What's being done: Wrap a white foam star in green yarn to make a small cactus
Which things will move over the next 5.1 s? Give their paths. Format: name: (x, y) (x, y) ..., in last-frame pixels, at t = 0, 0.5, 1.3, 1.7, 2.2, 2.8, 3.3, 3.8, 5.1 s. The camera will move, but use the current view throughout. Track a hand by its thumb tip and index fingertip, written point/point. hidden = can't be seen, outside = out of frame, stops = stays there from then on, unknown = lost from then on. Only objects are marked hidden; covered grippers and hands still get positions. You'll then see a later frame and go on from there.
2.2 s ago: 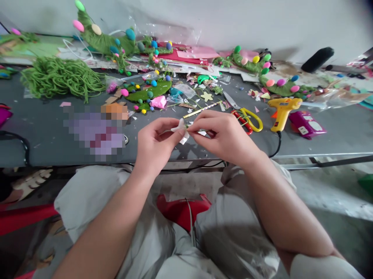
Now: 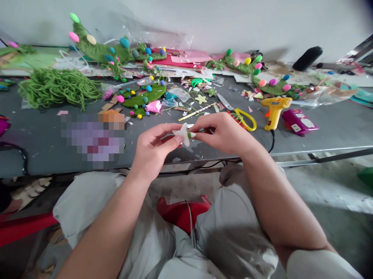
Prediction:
white foam star: (184, 134) (187, 137) (177, 129) (188, 142) (182, 135) (167, 124) (182, 134) (184, 137) (177, 130)
green yarn strand: (190, 135) (192, 136) (183, 130) (194, 142) (185, 135) (173, 123) (188, 134) (189, 136) (184, 129)
left hand: (185, 138)/(183, 127) (189, 141)/(189, 134) (181, 132)/(175, 123) (191, 144)/(189, 137) (185, 139)/(182, 131) (171, 128)/(162, 119) (183, 136)/(180, 127) (187, 139)/(185, 135) (181, 131)/(175, 127)
right hand: (195, 134)/(189, 139) (193, 135)/(193, 140) (191, 136)/(186, 141) (197, 135)/(192, 139) (189, 136)/(186, 140) (183, 132)/(177, 135) (193, 130)/(186, 134) (198, 135)/(195, 139) (192, 135)/(188, 140)

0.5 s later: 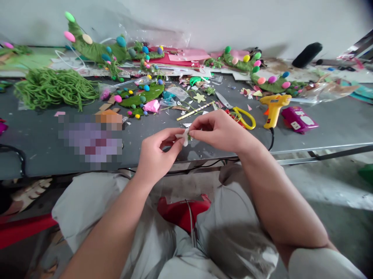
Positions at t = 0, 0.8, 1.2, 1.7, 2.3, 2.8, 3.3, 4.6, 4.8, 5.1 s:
white foam star: (185, 136) (175, 129) (187, 142) (180, 134) (164, 123) (180, 133) (182, 137) (175, 129) (176, 131) (185, 140)
green yarn strand: (190, 136) (181, 129) (192, 141) (183, 134) (170, 122) (186, 134) (188, 135) (183, 128) (183, 130) (190, 140)
left hand: (187, 141)/(187, 133) (179, 131)/(173, 122) (189, 143)/(187, 136) (183, 138)/(180, 130) (168, 127)/(159, 119) (181, 136)/(178, 126) (185, 138)/(183, 134) (179, 130)/(173, 126) (181, 132)/(174, 127) (189, 142)/(186, 136)
right hand: (192, 134)/(191, 139) (189, 135)/(184, 141) (195, 134)/(190, 138) (187, 136)/(184, 139) (181, 131)/(175, 135) (191, 129)/(184, 133) (196, 134)/(194, 139) (190, 134)/(187, 139) (191, 134)/(187, 139) (196, 136)/(193, 139)

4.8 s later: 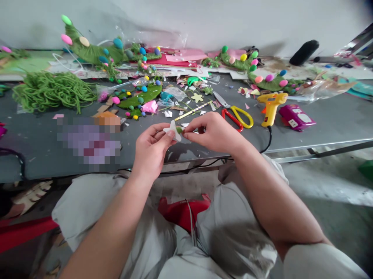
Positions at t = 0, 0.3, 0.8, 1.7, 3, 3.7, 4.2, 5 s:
white foam star: (173, 131) (182, 140) (177, 137) (182, 142) (181, 146) (166, 130) (156, 104) (166, 118)
green yarn strand: (180, 130) (187, 140) (183, 136) (187, 141) (187, 144) (189, 134) (204, 130) (204, 130)
red and yellow scissors: (233, 114) (233, 114) (233, 114) (233, 114) (233, 114) (233, 114) (230, 113) (227, 125)
left hand: (178, 132)/(171, 127) (187, 142)/(184, 136) (184, 140)/(181, 133) (186, 145)/(185, 140) (188, 148)/(184, 142) (173, 131)/(169, 120) (157, 109)/(165, 99) (162, 122)/(170, 115)
right hand: (188, 134)/(185, 139) (193, 136)/(190, 139) (190, 139)/(188, 142) (193, 138)/(191, 141) (195, 140)/(194, 144) (192, 137)/(188, 140) (230, 121)/(237, 116) (236, 132)/(238, 122)

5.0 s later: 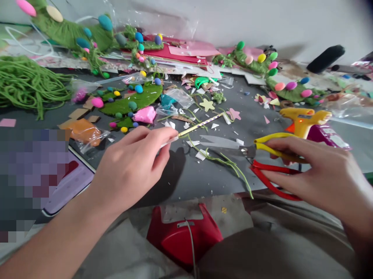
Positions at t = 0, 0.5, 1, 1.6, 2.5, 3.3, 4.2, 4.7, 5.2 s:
white foam star: (169, 140) (178, 144) (165, 142) (209, 175) (208, 171) (219, 186) (213, 191) (215, 191) (214, 182)
red and yellow scissors: (256, 155) (248, 155) (265, 138) (253, 137) stops
left hand: (163, 146)/(176, 136) (167, 153)/(181, 142) (170, 150)/(171, 133) (218, 180)/(212, 166) (216, 174)/(209, 161) (221, 187)/(222, 165) (215, 188)/(215, 173) (212, 189)/(213, 177) (215, 182)/(211, 173)
right hand: (268, 165)/(270, 149) (258, 165)/(263, 150) (264, 149)/(271, 138) (238, 185)/(229, 168) (227, 182)/(222, 189) (231, 202)/(233, 194) (225, 190)/(221, 192) (230, 190)/(230, 193) unknown

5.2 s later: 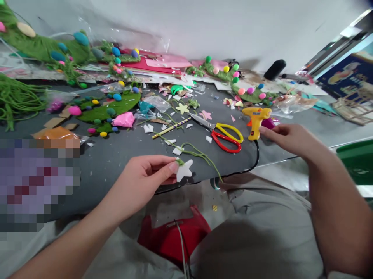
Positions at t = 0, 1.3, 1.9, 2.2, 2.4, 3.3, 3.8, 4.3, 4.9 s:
white foam star: (184, 169) (176, 160) (175, 161) (176, 159) (176, 159) (174, 159) (178, 161) (178, 162) (186, 166)
yellow hot glue gun: (256, 119) (227, 162) (225, 162) (225, 162) (225, 162) (229, 167) (266, 117) (256, 120) (252, 122)
left hand: (182, 168)/(182, 163) (172, 163)/(174, 157) (169, 164)/(173, 156) (169, 165)/(171, 156) (170, 164)/(173, 156) (169, 163)/(170, 157) (171, 165)/(172, 159) (171, 166)/(173, 160) (177, 172)/(180, 165)

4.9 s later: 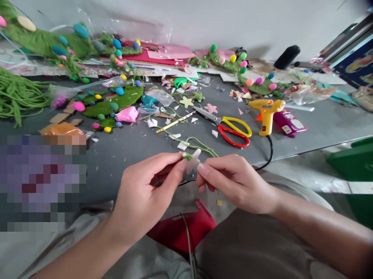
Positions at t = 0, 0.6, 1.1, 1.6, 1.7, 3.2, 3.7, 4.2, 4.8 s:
white foam star: (192, 160) (196, 164) (196, 167) (196, 167) (195, 167) (159, 145) (150, 152) (160, 149) (158, 156)
yellow hot glue gun: (266, 112) (266, 112) (266, 112) (266, 112) (266, 112) (272, 107) (278, 108) stops
left hand: (183, 167)/(185, 160) (185, 173)/(189, 161) (188, 171)/(191, 162) (189, 170)/(192, 163) (190, 169)/(191, 161) (153, 144)/(156, 141) (143, 151)/(149, 145) (153, 148)/(157, 143) (155, 158)/(159, 148)
right hand: (197, 173)/(199, 189) (192, 172)/(204, 193) (193, 166)/(216, 191) (194, 168)/(220, 183) (201, 158)/(220, 175) (259, 127)/(276, 133) (265, 125)/(290, 143) (170, 156)/(172, 127) (151, 170)/(156, 143)

